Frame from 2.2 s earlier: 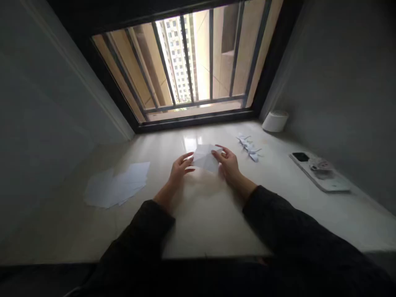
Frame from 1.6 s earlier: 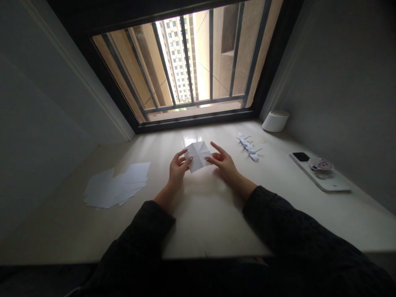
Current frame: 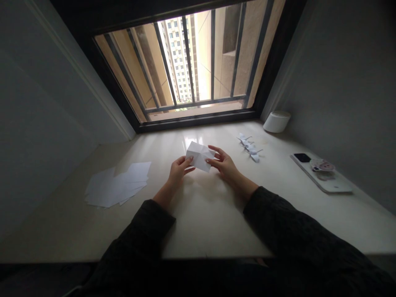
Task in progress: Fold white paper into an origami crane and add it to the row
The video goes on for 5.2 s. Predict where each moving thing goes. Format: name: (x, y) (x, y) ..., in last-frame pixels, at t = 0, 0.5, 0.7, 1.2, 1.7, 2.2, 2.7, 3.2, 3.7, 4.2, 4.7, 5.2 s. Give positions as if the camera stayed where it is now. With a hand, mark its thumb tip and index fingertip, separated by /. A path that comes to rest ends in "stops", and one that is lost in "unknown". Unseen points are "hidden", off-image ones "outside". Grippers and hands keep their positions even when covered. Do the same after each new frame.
white origami paper: (200, 156) (201, 158) (202, 159) (203, 159) (201, 160) (201, 163) (200, 164) (200, 163) (203, 162) stops
left hand: (192, 158)/(194, 159) (198, 162)/(190, 150) (198, 163)/(194, 152) (201, 164)/(197, 157) (198, 161)/(200, 160) (197, 160)/(200, 156) (196, 160)/(199, 157) (196, 159)/(198, 157) (199, 163)/(197, 155) (202, 164)/(201, 161) stops
right hand: (207, 161)/(209, 147) (206, 162)/(208, 148) (205, 163)/(207, 148) (205, 161)/(207, 151) (203, 165)/(202, 153) (201, 168)/(200, 157) (201, 169)/(197, 158) (205, 161)/(205, 161) (208, 159)/(206, 153) (210, 158)/(205, 154) (203, 164)/(205, 151) (204, 165)/(203, 161)

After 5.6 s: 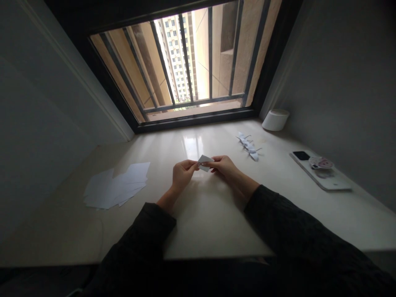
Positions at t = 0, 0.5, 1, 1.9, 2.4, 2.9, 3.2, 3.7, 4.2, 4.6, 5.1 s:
white origami paper: (205, 163) (200, 161) (203, 160) (200, 159) (201, 160) (202, 159) (203, 158) (207, 163) (207, 162) (198, 156) (200, 155)
left hand: (201, 164)/(200, 163) (198, 161)/(197, 162) (198, 164)/(197, 165) (197, 160)/(197, 163) (197, 160)/(198, 163) (200, 162)/(200, 166) (201, 164)/(203, 168) (202, 165)/(202, 171) (205, 166)/(203, 174) (195, 159)/(197, 169) (195, 159)/(192, 151)
right hand: (203, 164)/(204, 164) (206, 158)/(202, 161) (207, 157)/(207, 159) (204, 159)/(205, 160) (202, 161)/(203, 164) (204, 159)/(205, 164) (205, 158)/(205, 163) (204, 160)/(205, 162) (209, 154)/(206, 159) (205, 160)/(204, 146) (204, 162)/(202, 154)

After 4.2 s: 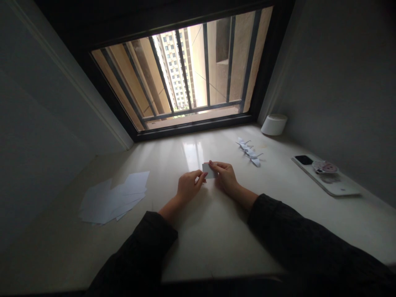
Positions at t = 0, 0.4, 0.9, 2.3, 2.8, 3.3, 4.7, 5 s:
white origami paper: (209, 170) (199, 164) (201, 163) (199, 163) stops
left hand: (206, 174)/(205, 182) (196, 167)/(198, 177) (196, 167)/(192, 158) (196, 167)/(196, 167) (197, 167)/(196, 168) (196, 167)/(194, 168) (201, 169)/(193, 164) (200, 168)/(197, 165)
right hand: (210, 162)/(207, 167) (206, 168)/(205, 154) (205, 169)/(202, 162) (205, 169)/(205, 165) stops

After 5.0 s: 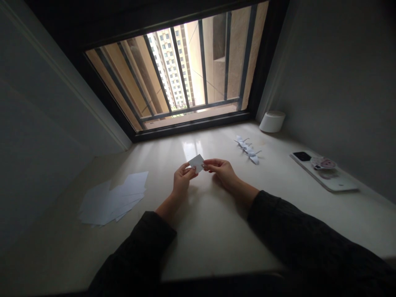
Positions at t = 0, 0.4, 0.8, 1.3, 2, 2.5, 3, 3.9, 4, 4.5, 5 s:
left hand: (198, 167)/(195, 164) (199, 168)/(196, 164) (198, 167)/(194, 161) (193, 166)/(192, 159) (194, 166)/(190, 157) (195, 168)/(197, 163) stops
right hand: (204, 166)/(204, 163) (203, 168)/(204, 161) (202, 168)/(206, 163) (202, 170)/(205, 164) (198, 178)/(196, 164) (201, 172)/(199, 158) (204, 166)/(202, 165) stops

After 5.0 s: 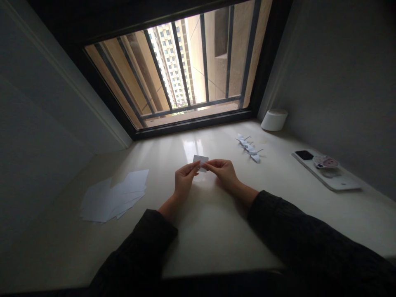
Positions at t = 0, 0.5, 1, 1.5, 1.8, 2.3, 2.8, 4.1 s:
left hand: (200, 167)/(199, 161) (198, 166)/(197, 160) (199, 166)/(198, 161) (198, 166)/(197, 160) (198, 166)/(197, 161) (198, 166)/(198, 162) (199, 166)/(191, 157) (198, 166)/(201, 165)
right hand: (204, 165)/(204, 165) (204, 165)/(205, 165) (204, 165)/(205, 165) (204, 166)/(205, 164) (203, 168)/(205, 165) (201, 168)/(205, 168) (202, 167)/(207, 171) (206, 162)/(211, 169)

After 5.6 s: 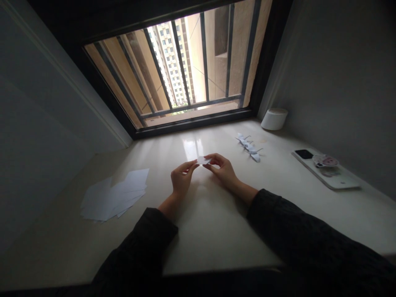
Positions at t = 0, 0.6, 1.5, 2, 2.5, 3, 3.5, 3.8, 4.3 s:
left hand: (197, 165)/(196, 160) (199, 167)/(197, 161) (198, 166)/(195, 160) (199, 166)/(196, 160) (199, 165)/(191, 155) (202, 166)/(201, 167) stops
right hand: (204, 164)/(205, 159) (204, 166)/(203, 163) (204, 165)/(206, 162) (206, 164)/(208, 162) (206, 164)/(216, 165) (206, 165)/(217, 166) (207, 161)/(219, 163) (210, 160)/(217, 161) (207, 163)/(214, 160)

